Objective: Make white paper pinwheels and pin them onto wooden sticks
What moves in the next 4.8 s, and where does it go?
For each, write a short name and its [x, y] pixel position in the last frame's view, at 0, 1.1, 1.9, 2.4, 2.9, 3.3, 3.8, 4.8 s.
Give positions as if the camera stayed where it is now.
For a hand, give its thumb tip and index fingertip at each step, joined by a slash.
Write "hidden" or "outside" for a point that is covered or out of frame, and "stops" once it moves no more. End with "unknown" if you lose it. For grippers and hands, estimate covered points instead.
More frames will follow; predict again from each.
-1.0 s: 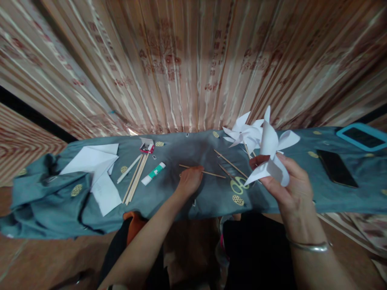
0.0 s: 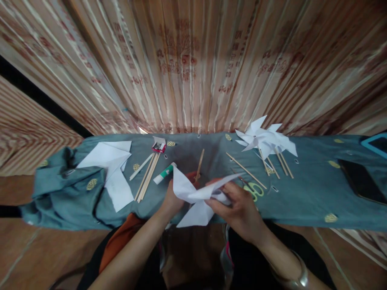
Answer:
white paper pinwheel: [201, 196] [213, 189] [216, 190] [217, 192] [216, 191] [216, 191] [216, 192] [216, 176]
wooden stick: hidden [203, 191] [205, 196] [205, 197] [205, 197] [205, 197] [205, 198] [199, 201]
right hand: [207, 198]/[204, 189] [227, 187]/[224, 176] [225, 188]/[225, 176] [226, 191]/[226, 177] [231, 191]/[227, 178] [229, 191]/[227, 177] [225, 193]/[226, 178] [219, 173]/[219, 168]

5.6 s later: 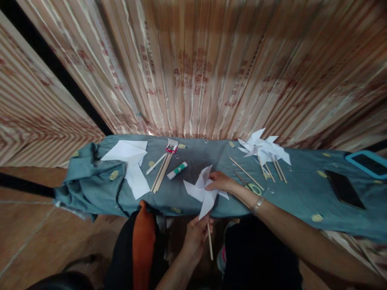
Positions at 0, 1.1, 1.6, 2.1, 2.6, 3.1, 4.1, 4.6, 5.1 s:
white paper pinwheel: [205, 191] [207, 191] [207, 191] [207, 190] [206, 190] [206, 190] [204, 174] [208, 137] [216, 143]
wooden stick: [208, 224] [212, 222] [211, 219] [212, 219] [208, 220] [209, 220] [209, 209] [213, 169] [216, 169]
left hand: [212, 216]/[212, 216] [215, 212]/[217, 215] [213, 209]/[218, 216] [212, 208]/[219, 217] [210, 209]/[216, 218] [212, 209]/[216, 218] [213, 200]/[216, 205] [218, 164]/[218, 167] [221, 164]/[221, 166]
right hand: [207, 190]/[205, 184] [206, 190]/[210, 186] [207, 189]/[208, 187] [207, 190]/[207, 188] [207, 190]/[208, 188] [207, 190]/[208, 188] [229, 165]/[227, 167] [231, 161]/[226, 169] [214, 178]/[215, 183]

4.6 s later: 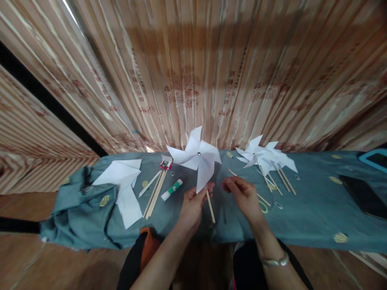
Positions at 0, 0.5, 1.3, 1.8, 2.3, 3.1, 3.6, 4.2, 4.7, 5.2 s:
white paper pinwheel: [198, 155] [210, 158] [209, 155] [207, 155] [215, 161] [209, 158] [211, 159] [213, 159] [220, 165] [215, 162]
wooden stick: [207, 191] [212, 187] [210, 182] [209, 182] [213, 187] [210, 183] [212, 183] [214, 185] [216, 191] [212, 187]
left hand: [211, 185]/[213, 187] [217, 183]/[218, 183] [213, 189]/[213, 187] [211, 189]/[211, 188] [214, 195]/[214, 192] [212, 191]/[212, 190] [213, 191]/[213, 190] [215, 192]/[216, 194] [216, 199]/[216, 197] [212, 195]/[213, 195]
right hand: [225, 180]/[223, 188] [210, 199]/[212, 204] [210, 193]/[208, 195] [225, 179]/[224, 182] [233, 170]/[234, 169] [221, 179]/[222, 184] [219, 184]/[218, 187] [214, 189]/[214, 190] [243, 169]/[243, 163] [234, 174]/[234, 174]

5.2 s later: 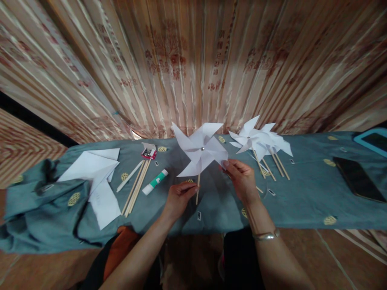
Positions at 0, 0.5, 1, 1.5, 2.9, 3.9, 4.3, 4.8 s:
right hand: [224, 163]/[224, 163] [210, 172]/[210, 178] [200, 178]/[200, 185] [232, 159]/[231, 158] [209, 173]/[209, 178] [243, 158]/[240, 157] [235, 160]/[235, 159] [227, 165]/[226, 166]

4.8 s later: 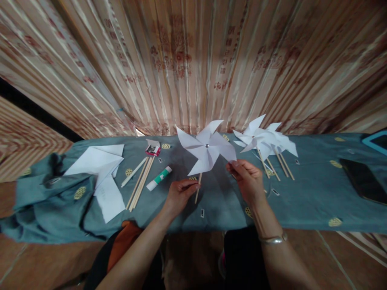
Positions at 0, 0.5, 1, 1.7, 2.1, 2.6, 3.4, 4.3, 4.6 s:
left hand: [200, 185]/[202, 185] [199, 182]/[200, 182] [198, 183]/[201, 183] [200, 188]/[203, 192] [199, 188]/[201, 190] [200, 189]/[203, 192] [202, 189]/[206, 189] [199, 193]/[202, 193] [199, 191]/[201, 191]
right hand: [232, 163]/[231, 164] [216, 172]/[215, 173] [200, 183]/[199, 184] [240, 155]/[238, 152] [231, 164]/[224, 167] [221, 171]/[217, 176] [207, 179]/[204, 182] [233, 162]/[228, 160] [229, 165]/[223, 165]

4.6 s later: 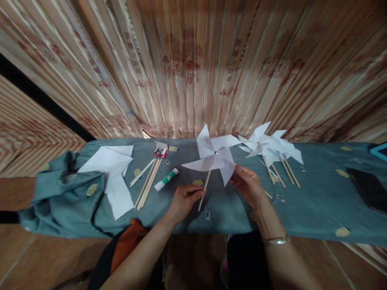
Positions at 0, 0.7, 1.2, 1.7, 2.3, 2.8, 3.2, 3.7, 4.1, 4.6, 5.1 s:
white paper pinwheel: [215, 154] [215, 153] [214, 153] [214, 153] [214, 153] [217, 154] [213, 152] [210, 151] [212, 150] [209, 145] [210, 143]
wooden stick: [206, 184] [207, 183] [208, 183] [208, 183] [207, 183] [208, 186] [207, 183] [206, 181] [207, 182] [209, 180] [215, 180]
left hand: [206, 192]/[208, 192] [207, 191]/[209, 193] [208, 191]/[210, 193] [209, 192]/[213, 190] [207, 191]/[208, 193] [208, 194]/[210, 196] [207, 191]/[209, 191] [207, 189]/[209, 190] [209, 189]/[212, 189] [212, 189]/[213, 188] [217, 191]/[219, 187]
right hand: [235, 168]/[230, 169] [229, 171]/[226, 172] [224, 175]/[222, 176] [216, 179]/[212, 180] [252, 164]/[249, 165] [241, 166]/[242, 164] [232, 171]/[231, 172] [224, 175]/[223, 178] [213, 179]/[212, 181] [212, 180]/[212, 181] [213, 182]/[212, 184]

